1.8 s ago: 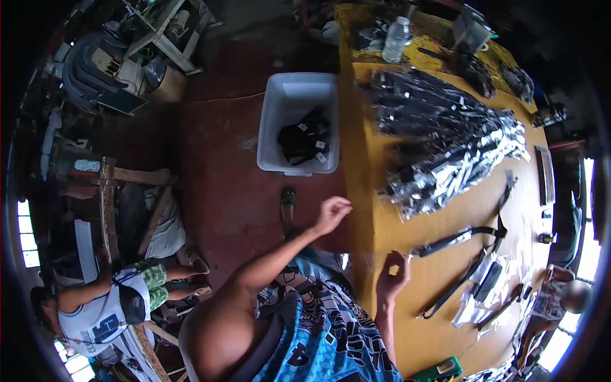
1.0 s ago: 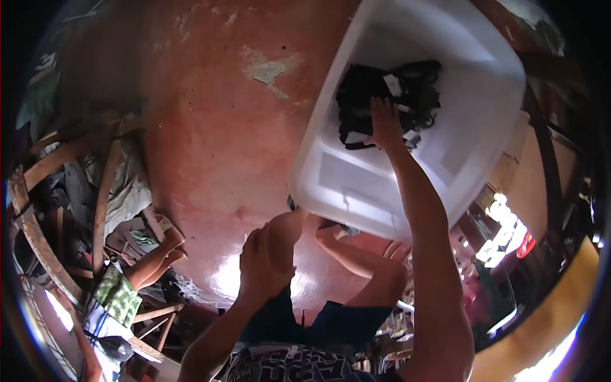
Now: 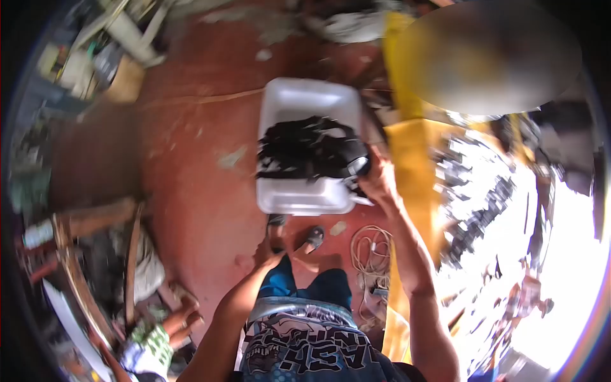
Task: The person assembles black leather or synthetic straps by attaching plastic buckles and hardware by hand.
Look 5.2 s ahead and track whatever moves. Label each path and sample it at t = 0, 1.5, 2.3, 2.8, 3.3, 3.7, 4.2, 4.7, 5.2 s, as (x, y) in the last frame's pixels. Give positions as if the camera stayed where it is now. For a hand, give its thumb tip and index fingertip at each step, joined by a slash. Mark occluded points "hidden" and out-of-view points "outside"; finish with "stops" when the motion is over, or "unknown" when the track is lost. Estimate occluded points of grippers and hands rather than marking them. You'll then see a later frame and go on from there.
bundle of black straps: (313, 150) (507, 362) (468, 354) stops
black Y-shaped suspender: (495, 274) (495, 274) (495, 274) (495, 274) (495, 274) (495, 274) (504, 282) (501, 293) (491, 301)
clear plastic sleeve: (458, 301) (458, 301) (458, 301) (458, 301) (458, 301) (446, 305) (463, 308) (464, 321) (455, 324)
left hand: (285, 252)/(268, 237) (350, 333)/(341, 329) (372, 348)/(360, 348) (443, 314)/(445, 308) (468, 297)/(472, 284) (473, 288)/(478, 278) (481, 299)/(480, 295) (485, 312)/(484, 307) (478, 316)/(477, 311)
right hand: (361, 169)/(363, 145) (508, 378)/(510, 380) (453, 375)/(456, 381) (467, 337)/(468, 335) (468, 319)/(467, 317) (490, 285)/(486, 282) (507, 283)/(503, 282) (503, 296)/(497, 297) (486, 307)/(479, 308)

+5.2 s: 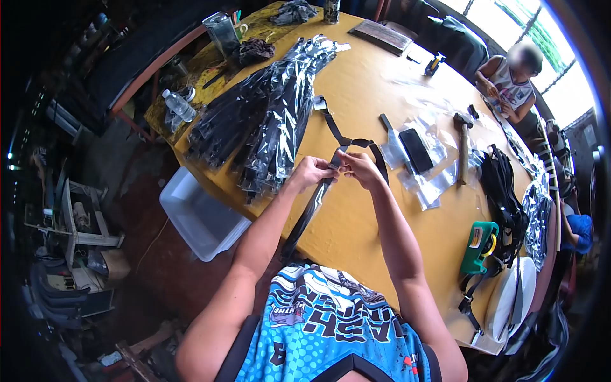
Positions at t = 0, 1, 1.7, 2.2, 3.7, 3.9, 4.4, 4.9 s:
black Y-shaped suspender: (345, 143) (339, 168) (341, 153) (349, 131) (374, 132) stops
green tape dispenser: (480, 247) (480, 247) (480, 247) (480, 247) (480, 247) (480, 247) (482, 245) (479, 263)
clear plastic sleeve: (311, 208) (310, 219) (311, 204) (313, 193) (323, 179) stops
left hand: (337, 173)/(336, 171) (336, 187)/(335, 189) (339, 164)/(338, 163) (350, 137)/(349, 136) (380, 232)/(379, 231) (373, 233)/(372, 232) (447, 227)/(445, 224) (485, 215)/(478, 208)
right hand: (336, 156)/(339, 164) (346, 168)/(344, 165) (339, 159)/(341, 155) (380, 185)/(392, 182) (415, 194)/(414, 200) (429, 203)/(426, 209) (481, 250)/(494, 252) (479, 271)/(491, 275)

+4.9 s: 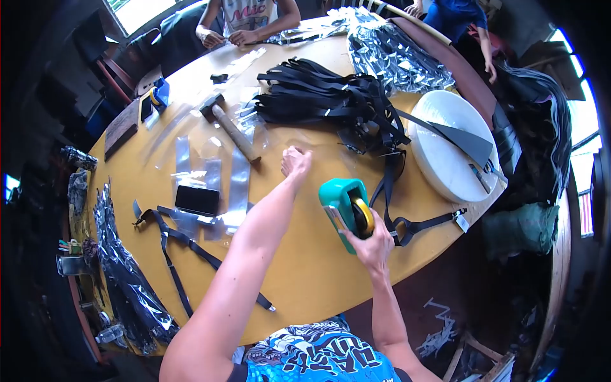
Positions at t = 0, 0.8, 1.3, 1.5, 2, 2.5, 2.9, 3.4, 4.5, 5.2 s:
green tape dispenser: (347, 212) (336, 189) stops
clear plastic sleeve: (310, 148) (132, 302) (183, 354) (196, 363) (218, 343) (228, 360) (233, 359) (239, 366) (258, 374) (262, 368)
left hand: (310, 151)/(299, 152) (99, 310)/(114, 306) (127, 346)/(121, 334) (105, 332)/(101, 321) (149, 312)/(150, 307) (179, 333)/(178, 327) (194, 340)/(192, 335) (204, 357)/(202, 353) (228, 365)/(226, 357) (235, 363)/(235, 358)
right hand: (347, 231)/(373, 210) (333, 205)/(353, 180) (196, 358)/(178, 333) (218, 360)/(210, 346) (338, 348)/(341, 338) (206, 340)/(209, 340) (211, 349)/(213, 345) (231, 363)/(232, 361) (231, 362)/(231, 361) (244, 358)/(245, 354)

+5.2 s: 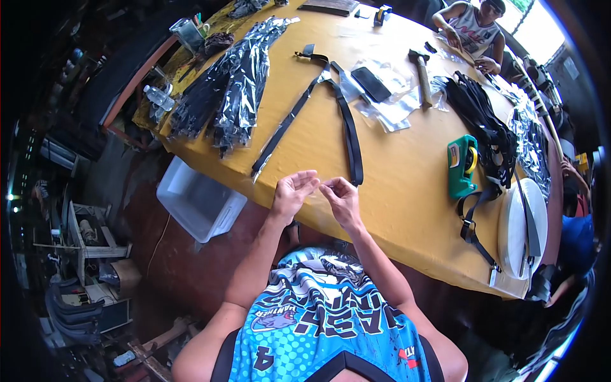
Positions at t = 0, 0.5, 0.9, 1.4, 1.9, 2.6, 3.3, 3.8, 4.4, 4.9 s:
clear plastic sleeve: (323, 210) (326, 214) (331, 218) (340, 209) (338, 210) (344, 208) stops
left hand: (315, 180)/(317, 177) (322, 194)/(322, 192) (329, 196)/(327, 195) (340, 192)/(335, 189) (343, 195)/(335, 190) (342, 187)/(339, 183) (343, 191)/(339, 188) (344, 194)/(337, 188) (348, 196)/(339, 186) (349, 197)/(339, 186)
right hand: (322, 186)/(323, 186) (353, 181)/(360, 180) (349, 175)/(356, 176) (344, 175)/(345, 170) (344, 176)/(345, 170) (342, 182)/(345, 178) (342, 174)/(343, 182) (346, 175)/(349, 175) (349, 180)/(353, 172) (351, 180)/(354, 171)

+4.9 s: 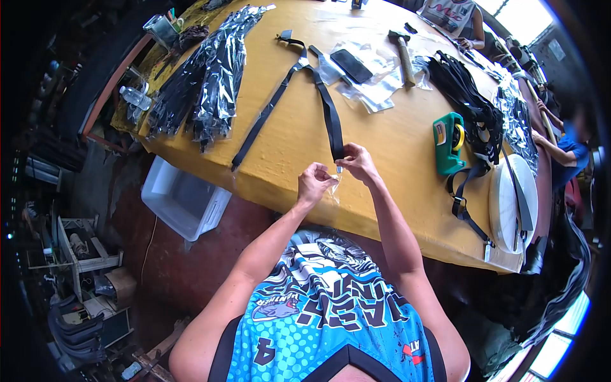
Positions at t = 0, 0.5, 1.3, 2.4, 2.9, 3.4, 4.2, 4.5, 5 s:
black Y-shaped suspender: (303, 62) (303, 62) (303, 62) (303, 62) (306, 64) (298, 57) (288, 53) stops
clear plastic sleeve: (333, 197) (333, 197) (332, 198) (334, 198) (336, 202) (339, 192) (339, 169) (336, 158) (333, 145)
left hand: (337, 181)/(326, 170) (337, 179)/(326, 169) (337, 175)/(331, 170) (339, 171)/(335, 168) (337, 166)/(335, 164) (341, 153)/(338, 151) (336, 129)/(334, 128) (334, 122)/(333, 122) (333, 109)/(328, 108)
right hand: (337, 163)/(340, 153) (338, 163)/(340, 155) (335, 169)/(340, 164) (337, 161)/(342, 169) (337, 152)/(339, 157) (338, 130)/(341, 134) (324, 113)/(332, 117) (317, 88)/(325, 96) (323, 89)/(327, 94)

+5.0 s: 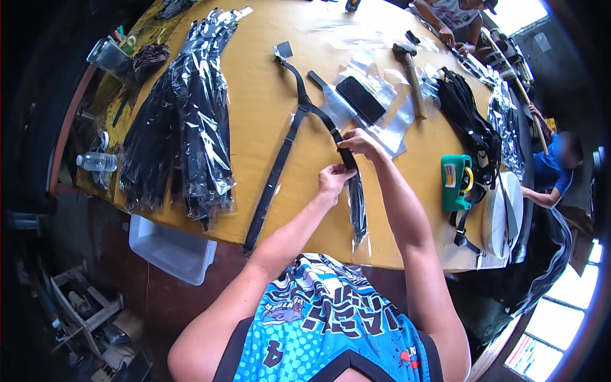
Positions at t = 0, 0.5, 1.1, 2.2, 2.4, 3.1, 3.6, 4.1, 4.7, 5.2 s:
clear plastic sleeve: (358, 215) (358, 206) (358, 215) (354, 210) (352, 201) stops
left hand: (355, 172)/(346, 167) (347, 150)/(340, 149) (353, 166)/(352, 167) (343, 155)/(337, 155) (342, 154)/(341, 155) (340, 147)/(343, 147) (338, 146)/(341, 148) (342, 152)/(340, 148) (327, 132)/(328, 131) (328, 123)/(329, 124)
right hand: (339, 143)/(341, 145) (344, 148)/(346, 153) (358, 189)/(355, 191) (375, 183)/(378, 184) (344, 129)/(347, 133) (332, 127)/(334, 130) (325, 123)/(328, 124) (323, 114)/(330, 120) (329, 120)/(333, 128) (342, 197)/(343, 202)

